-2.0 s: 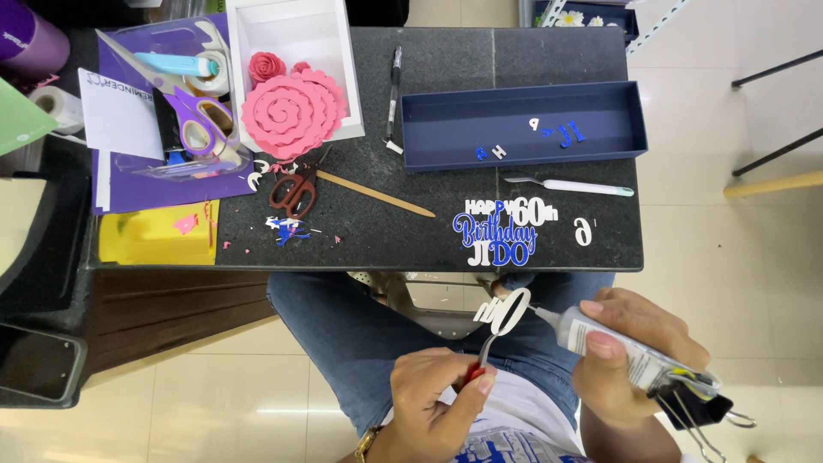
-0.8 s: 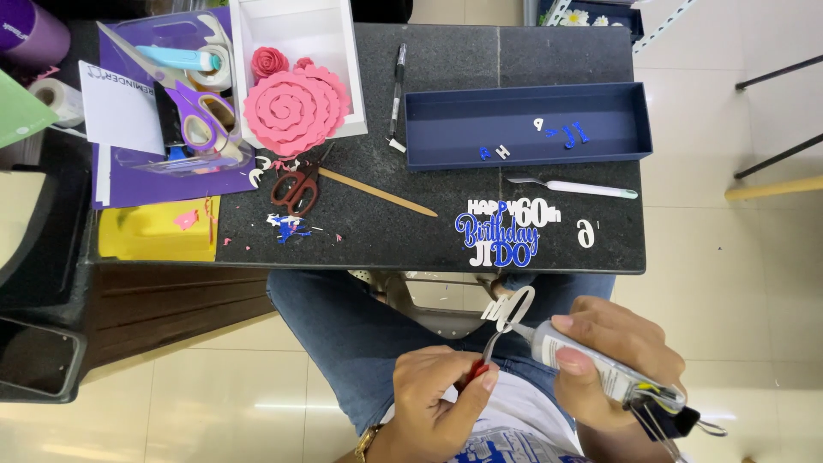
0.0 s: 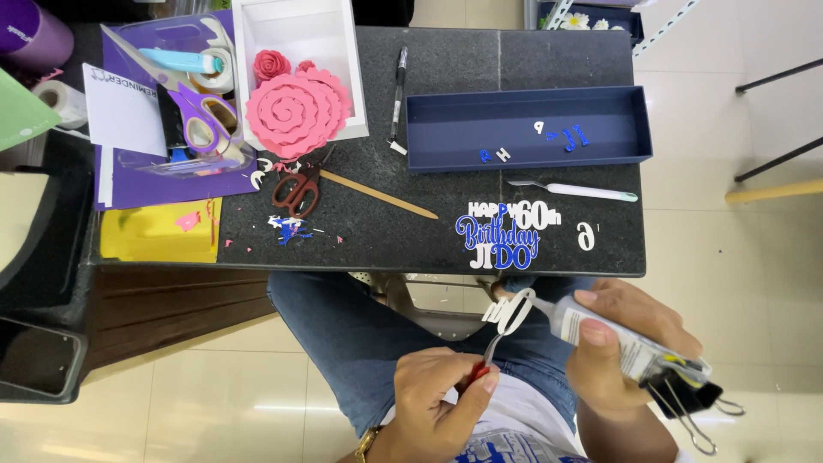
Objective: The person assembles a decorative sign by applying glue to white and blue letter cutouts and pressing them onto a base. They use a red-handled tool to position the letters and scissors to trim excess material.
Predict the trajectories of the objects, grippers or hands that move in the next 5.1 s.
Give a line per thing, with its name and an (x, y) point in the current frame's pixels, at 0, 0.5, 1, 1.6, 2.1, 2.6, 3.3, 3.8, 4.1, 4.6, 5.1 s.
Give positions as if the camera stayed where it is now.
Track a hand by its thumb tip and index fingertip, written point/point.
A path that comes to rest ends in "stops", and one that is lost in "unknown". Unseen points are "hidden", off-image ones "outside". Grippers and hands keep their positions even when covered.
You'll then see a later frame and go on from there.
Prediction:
glue tube with binder clip: (620, 347) (607, 361) (602, 372) (589, 368) (608, 353) (601, 374) (587, 367) (610, 217) (426, 227) (383, 206) (383, 206)
red-handled tweezers: (481, 370) (481, 371) (481, 371) (480, 372) (482, 373) (482, 373) (479, 373) (370, 334) (352, 331) (405, 330) (496, 336)
blue "0th" cutout with white back: (511, 311) (512, 311) (512, 311) (510, 312) (512, 314) (514, 313) (511, 313) (379, 290) (357, 284) (393, 279) (524, 289)
left hand: (490, 370)/(492, 382) (491, 371)/(488, 385) (493, 370)/(487, 383) (491, 373)/(486, 384) (493, 374)/(488, 386) (493, 373)/(488, 385) (491, 373)/(484, 381) (378, 333)/(392, 340) (360, 329)/(375, 339) (401, 327)/(400, 354) (500, 316)/(506, 349)
right hand: (592, 326)/(592, 304) (573, 340)/(575, 316) (569, 351)/(568, 325) (552, 348)/(553, 322) (573, 331)/(574, 306) (571, 356)/(571, 328) (547, 350)/(549, 323) (580, 203)/(573, 207) (428, 238)/(415, 204) (411, 324)/(398, 321) (507, 318)/(494, 317)

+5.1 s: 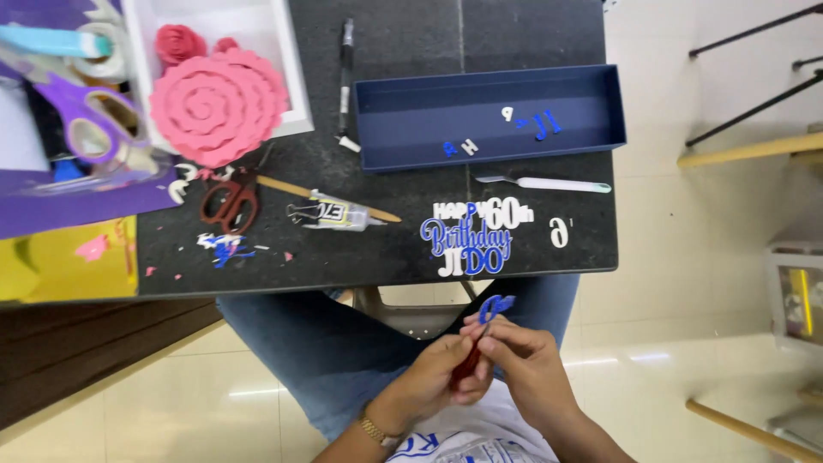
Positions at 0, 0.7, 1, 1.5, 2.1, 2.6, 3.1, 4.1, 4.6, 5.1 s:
red-handled tweezers: (468, 360) (526, 284) (513, 277) (511, 273) (515, 279) (543, 259) (541, 246) (545, 249) (547, 250) (606, 247)
blue "0th" cutout with white back: (495, 307) (532, 233) (519, 232) (518, 218) stops
left hand: (471, 339)/(479, 372) (492, 212)/(509, 197) (492, 207)/(505, 194) (492, 214)/(511, 192) (493, 218)/(509, 195) (490, 220)/(511, 195) (491, 221)/(511, 195) (494, 221)/(511, 195) (502, 221)/(518, 202) (504, 223)/(516, 206)
right hand: (479, 340)/(465, 339) (532, 260)/(527, 259) (518, 255)/(513, 256) (515, 255)/(512, 254) (516, 258)/(510, 258) (536, 240)/(535, 238) (531, 236)/(531, 236) (537, 234)/(536, 237) (541, 233)/(539, 238) (614, 238)/(600, 234)

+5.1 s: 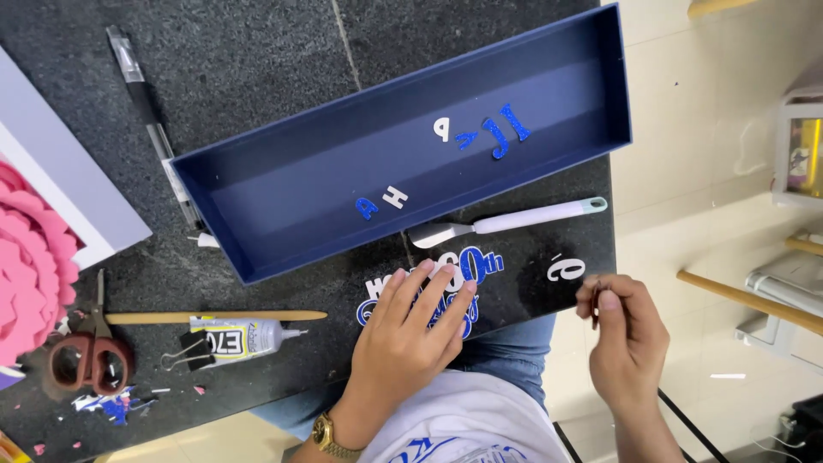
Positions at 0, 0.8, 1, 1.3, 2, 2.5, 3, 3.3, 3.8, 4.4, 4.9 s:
glue tube with binder clip: (234, 338) (234, 338) (234, 338) (234, 338) (234, 338) (234, 338) (234, 338) (234, 338) (234, 338) (270, 355) outside
red-handled tweezers: (597, 309) (616, 351) (611, 364) (552, 393) outside outside outside outside outside outside outside
blue "6" cutout with white back: (566, 268) (568, 319) (575, 327) (522, 422) outside outside outside outside outside outside outside
left hand: (457, 315)/(470, 285) (499, 352)/(487, 276) (499, 349)/(493, 281) (509, 428)/(507, 393) outside outside outside outside outside outside outside
right hand: (608, 295)/(590, 287) (579, 323)/(574, 317) (581, 327)/(577, 324) (523, 378)/(517, 370) outside outside outside outside outside (248, 454)/(221, 450) outside

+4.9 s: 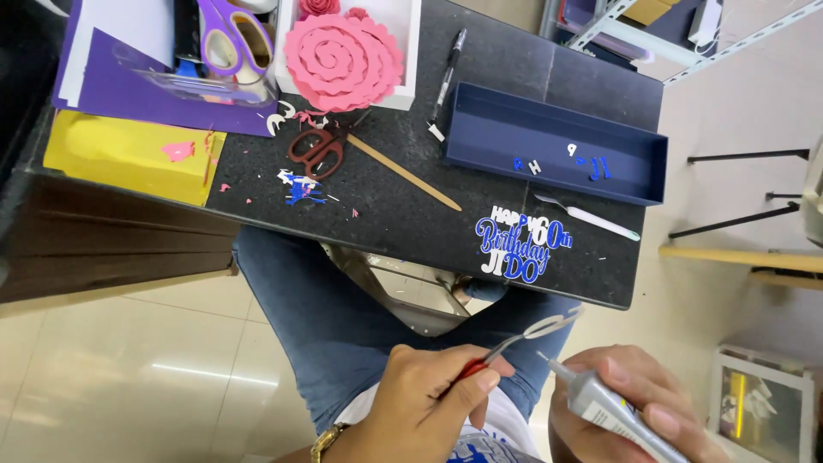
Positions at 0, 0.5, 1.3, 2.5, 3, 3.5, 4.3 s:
glue tube with binder clip: (622, 418) (617, 406) (629, 392) (615, 398) (635, 393) (658, 388) (671, 388)
right hand: (614, 399)/(619, 389) (624, 361)/(578, 375) (666, 413)/(665, 375) (643, 368)/(595, 376) (676, 407)/(664, 372) (672, 400)/(704, 389) (708, 423)/(696, 356)

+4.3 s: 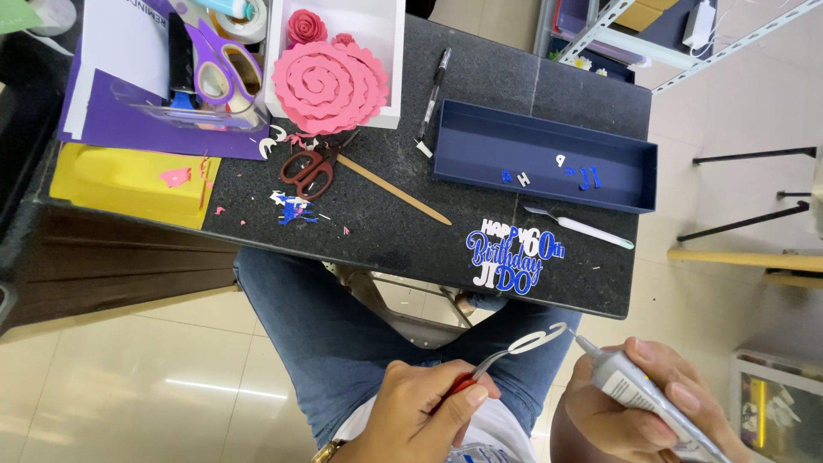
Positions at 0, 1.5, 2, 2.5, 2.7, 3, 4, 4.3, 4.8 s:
glue tube with binder clip: (649, 403) (396, 207) stops
red-handled tweezers: (464, 383) (444, 286) (523, 292) (521, 302) (513, 295) (511, 294) (516, 298) (535, 300) (561, 275)
blue "6" cutout with white back: (535, 340) (477, 242) (556, 263) (551, 246) (538, 239) (548, 223) stops
left hand: (479, 384)/(494, 400) (448, 294)/(440, 294) (522, 305)/(515, 288) (520, 245)/(533, 222) (533, 219)/(540, 213) stops
right hand: (677, 439)/(668, 370) (456, 311)/(451, 290) (522, 299)/(516, 294) (537, 289)/(529, 289) (527, 282)/(518, 284) (525, 281)/(518, 284) (526, 282)/(519, 287) (537, 286)/(534, 290) (552, 269)/(553, 270)

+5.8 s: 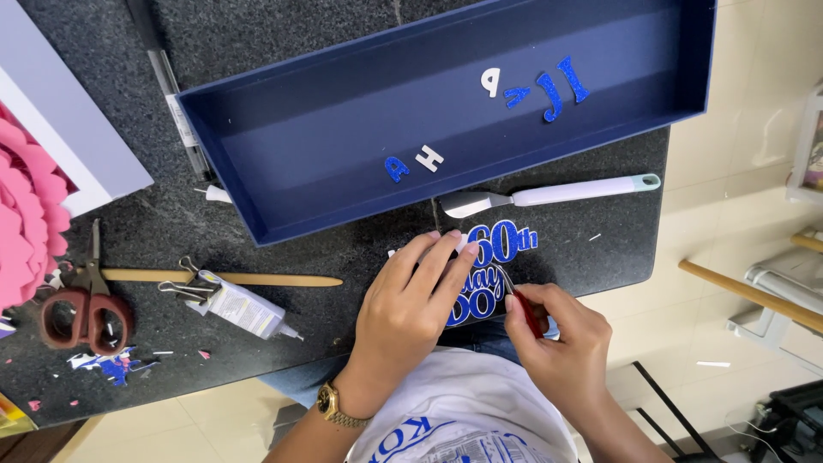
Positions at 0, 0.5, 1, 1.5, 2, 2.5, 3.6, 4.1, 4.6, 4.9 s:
red-handled tweezers: (527, 307) (527, 308) (520, 294) (596, 355) (560, 274) (542, 274) (599, 266) (620, 357) (530, 402) outside
left hand: (455, 260)/(470, 245) (455, 260)/(470, 245) (455, 259)/(471, 244) (456, 259)/(465, 241) (444, 260)/(476, 258) (450, 262)/(474, 254) (454, 267)/(473, 263) (401, 428)/(418, 403) outside/(429, 428) (438, 439)/(464, 421)
right hand: (513, 300)/(513, 301) (512, 301)/(513, 299) (506, 285)/(508, 281) (588, 352)/(558, 355) (534, 272)/(536, 254) (518, 259)/(516, 250) (591, 264)/(592, 253) (639, 344)/(613, 324) (529, 417)/(525, 386) outside/(463, 457)

